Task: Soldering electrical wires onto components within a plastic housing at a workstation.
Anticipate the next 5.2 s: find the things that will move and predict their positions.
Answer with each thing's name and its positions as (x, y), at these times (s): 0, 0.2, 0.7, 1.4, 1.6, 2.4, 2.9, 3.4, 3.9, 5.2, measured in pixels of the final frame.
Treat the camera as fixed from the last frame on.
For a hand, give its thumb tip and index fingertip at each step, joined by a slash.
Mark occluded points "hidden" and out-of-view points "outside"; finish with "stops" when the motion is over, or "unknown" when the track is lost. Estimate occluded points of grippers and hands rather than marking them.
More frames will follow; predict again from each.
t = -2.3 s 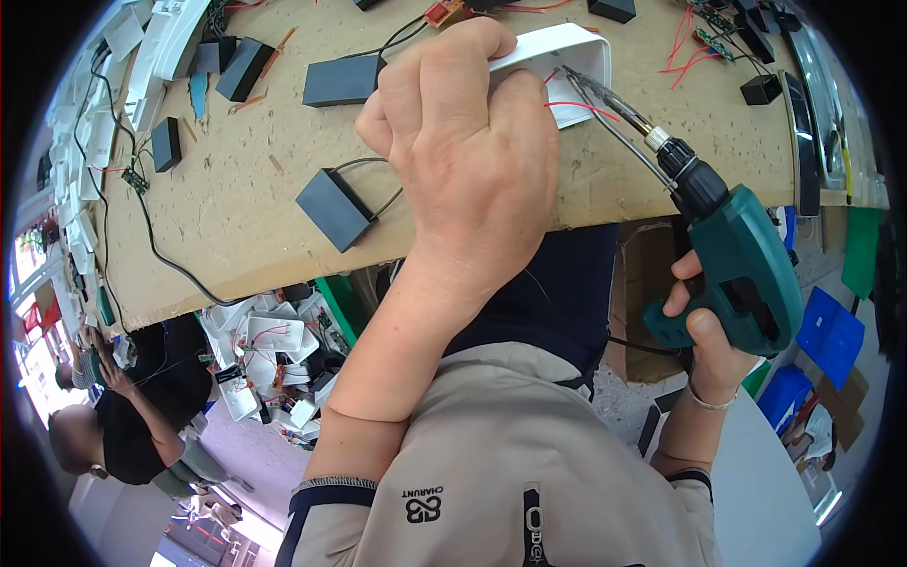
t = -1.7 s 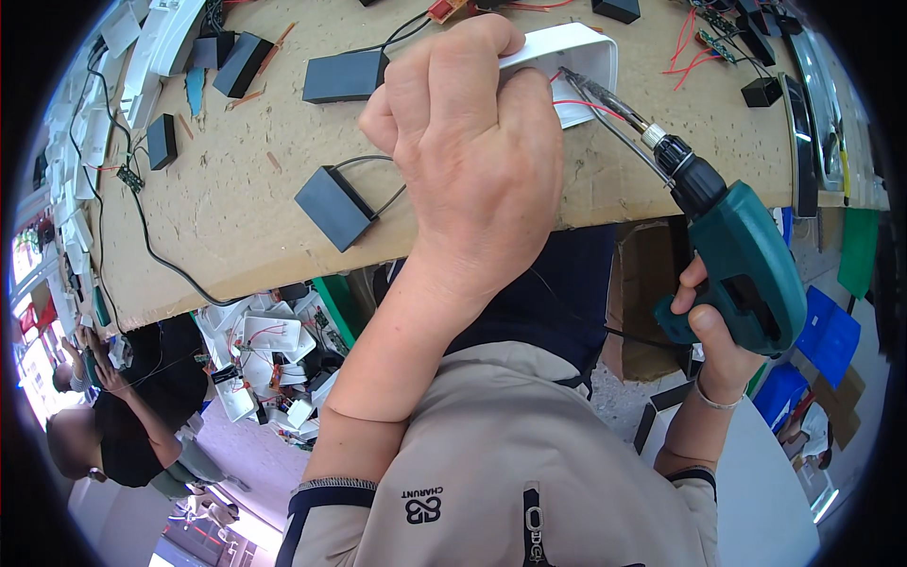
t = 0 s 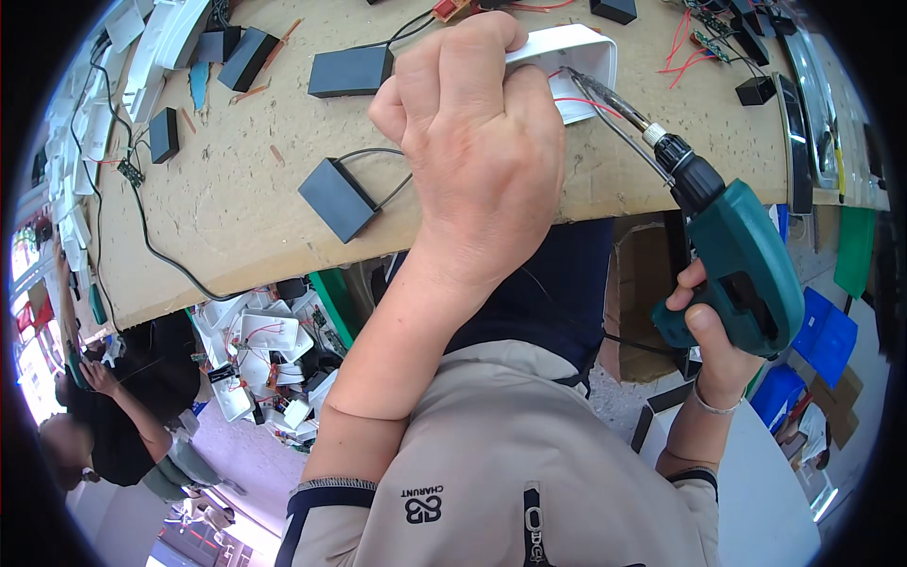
green soldering gun: (733, 245) (740, 257) (758, 282) (784, 307) (784, 307) (779, 303) (772, 306) (736, 282) (733, 260) (730, 234)
white plastic housing: (558, 74) (558, 72) (558, 74) (557, 70) (547, 62) (528, 73) (547, 68) stops
left hand: (531, 104)/(539, 87) (530, 104)/(538, 88) (575, 63)/(572, 49) (545, 112)/(548, 88) (548, 125)/(556, 93) (565, 159)/(587, 151) (558, 121)/(565, 111) (542, 83)/(537, 75) (536, 77)/(535, 70) (531, 81)/(532, 73)
right hand: (694, 309)/(709, 247) (700, 317)/(716, 249) (718, 341)/(737, 262) (740, 367)/(755, 291) (740, 364)/(760, 287) (732, 362)/(752, 283) (726, 371)/(746, 290) (681, 346)/(698, 283) (686, 320)/(703, 246) (684, 297)/(708, 235)

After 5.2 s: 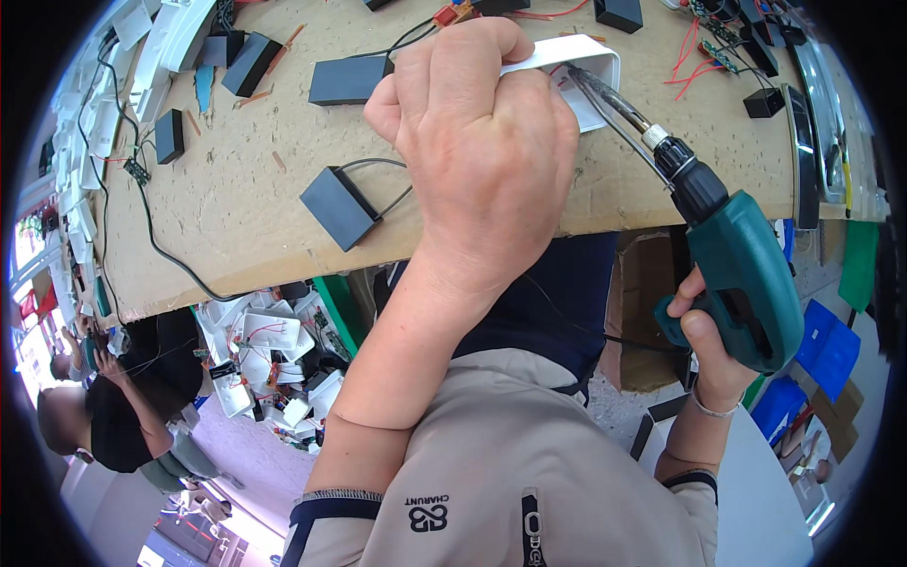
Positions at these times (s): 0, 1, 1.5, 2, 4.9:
left hand: (533, 92)/(534, 83) (530, 92)/(537, 88) (553, 93)/(552, 78) (574, 80)/(574, 65) unknown
right hand: (683, 314)/(710, 251) (683, 315)/(708, 264) (687, 320)/(710, 260) (687, 321)/(708, 259) (682, 315)/(703, 270)

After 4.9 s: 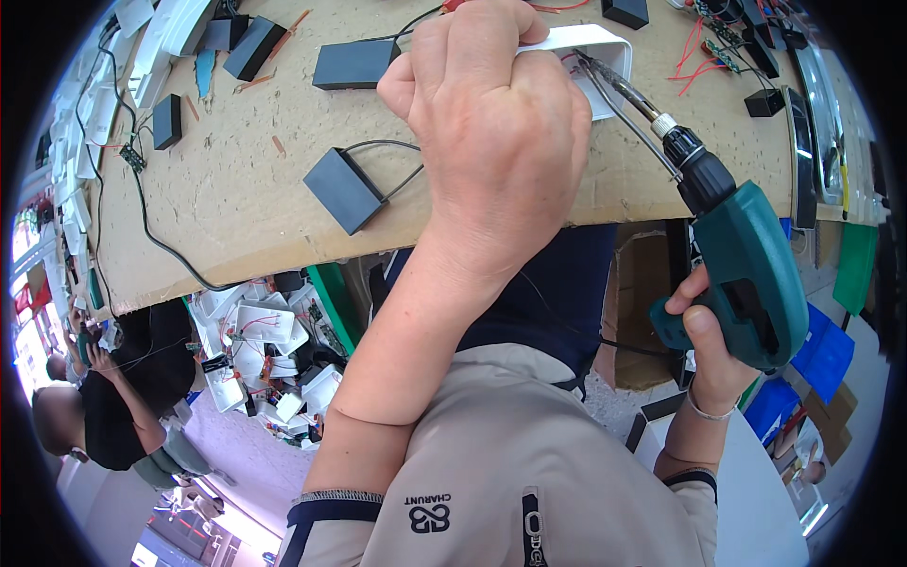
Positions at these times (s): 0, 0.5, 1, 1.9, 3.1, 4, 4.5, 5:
green soldering gun: (738, 241) (742, 255) (743, 269) (771, 290) (756, 314) (769, 296) (775, 308) (773, 316)
white plastic housing: hidden hidden hidden (576, 61) (228, 320) hidden hidden hidden
white plastic housing: hidden hidden hidden hidden hidden (193, 4) (474, 134) (478, 129)
right hand: (684, 309)/(705, 265) (696, 322)/(722, 242) (701, 337)/(727, 255) (721, 357)/(747, 271) (706, 389)/(741, 291) (717, 364)/(744, 272) (730, 368)/(754, 281) (723, 374)/(756, 295)

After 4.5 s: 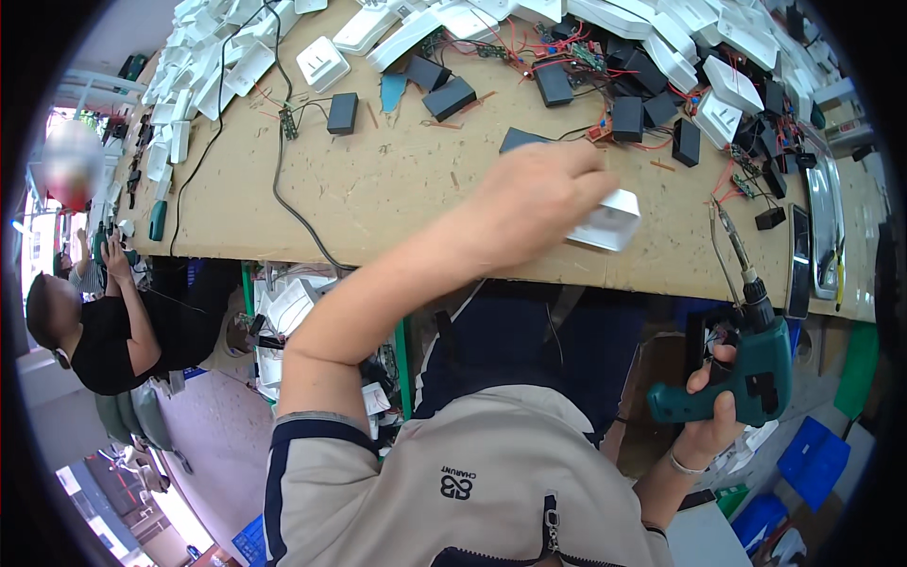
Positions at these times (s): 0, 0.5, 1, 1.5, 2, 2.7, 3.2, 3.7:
green soldering gun: (760, 354) (759, 363) (765, 359) (764, 331) (700, 242) (706, 251) (731, 368) (695, 379)
black box with circuit board and red wires: (553, 84) (553, 84) (561, 87) (406, 105) (446, 240) (451, 247) (458, 252) (457, 258)
left hand: (585, 198)/(598, 182) (507, 58)/(481, 58) outside (355, 1)/outside (583, 261)/(598, 253) (591, 263)/(604, 259) (595, 238)/(598, 230) (609, 224)/(606, 213)
right hand: (727, 393)/(746, 341) (722, 403)/(747, 352) (729, 399)/(751, 348) (734, 380)/(739, 312) (688, 282)/(680, 223) (696, 289)/(684, 226) (696, 411)/(710, 350) (653, 414)/(675, 368)

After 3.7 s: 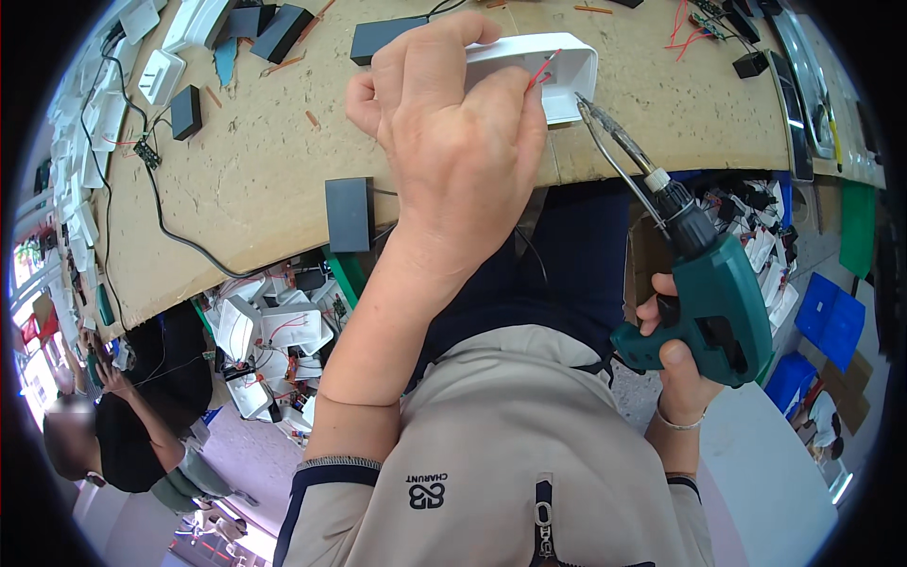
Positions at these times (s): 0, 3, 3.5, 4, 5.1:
green soldering gun: (716, 283) (698, 253) (703, 259) (699, 256) (743, 323)
right hand: (672, 345)/(685, 267) (634, 326)/(669, 267) (638, 336)/(678, 266) (640, 332)/(678, 262) (678, 385)/(710, 300)

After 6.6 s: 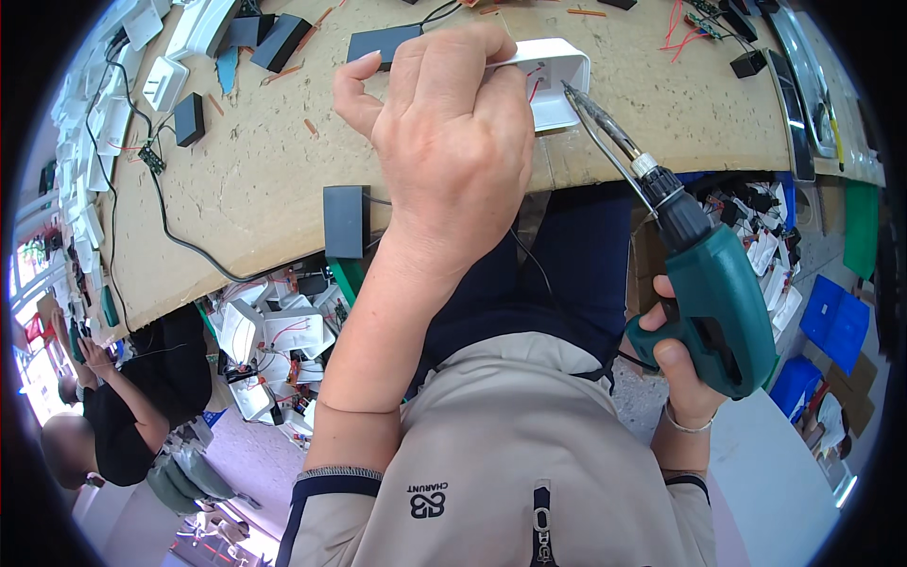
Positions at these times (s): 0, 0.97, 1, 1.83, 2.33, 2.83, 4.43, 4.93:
green soldering gun: (711, 281) (705, 248) stops
left hand: (506, 85)/(508, 80) (526, 85)/(524, 78) (526, 85)/(524, 79) (511, 85)/(513, 80) (508, 85)/(510, 80) (539, 30)/(538, 34) (550, 56)/(554, 50) (532, 41)/(531, 61)
right hand: (655, 351)/(689, 271) (649, 316)/(683, 244) (649, 316)/(683, 245) (651, 314)/(692, 256) (649, 317)/(687, 257) (645, 323)/(680, 260) (646, 326)/(681, 255) (647, 325)/(690, 244)

